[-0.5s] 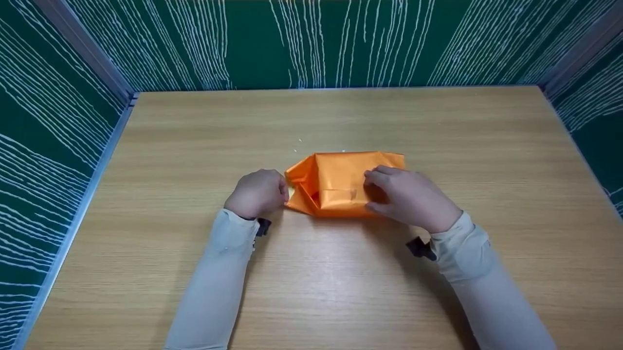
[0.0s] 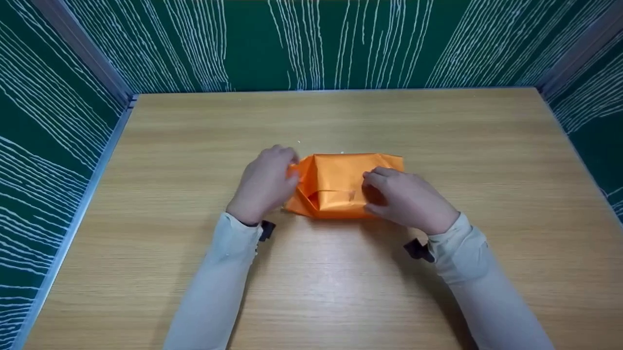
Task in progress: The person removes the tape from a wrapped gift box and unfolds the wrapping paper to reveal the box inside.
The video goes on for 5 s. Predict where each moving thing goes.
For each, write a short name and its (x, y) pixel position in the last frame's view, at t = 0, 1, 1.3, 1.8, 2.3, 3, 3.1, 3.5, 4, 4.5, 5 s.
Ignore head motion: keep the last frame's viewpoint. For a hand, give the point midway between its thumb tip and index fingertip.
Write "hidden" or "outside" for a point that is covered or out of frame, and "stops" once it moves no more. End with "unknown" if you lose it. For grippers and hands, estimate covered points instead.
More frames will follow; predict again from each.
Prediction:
orange wrapping paper with pale yellow inside: (344, 186) (346, 186) (345, 187) (344, 184) (343, 177) (345, 172) (345, 172) (346, 173) (345, 181) (347, 203) (349, 224)
left hand: (310, 170) (348, 184) (348, 182) (345, 177) (352, 187) (351, 185) (351, 185) (322, 155) (314, 170) (326, 211) (324, 220)
right hand: (376, 193) (379, 193) (378, 201) (380, 193) (391, 173) (400, 167) (400, 167) (401, 174) (397, 180) (397, 196) (395, 205)

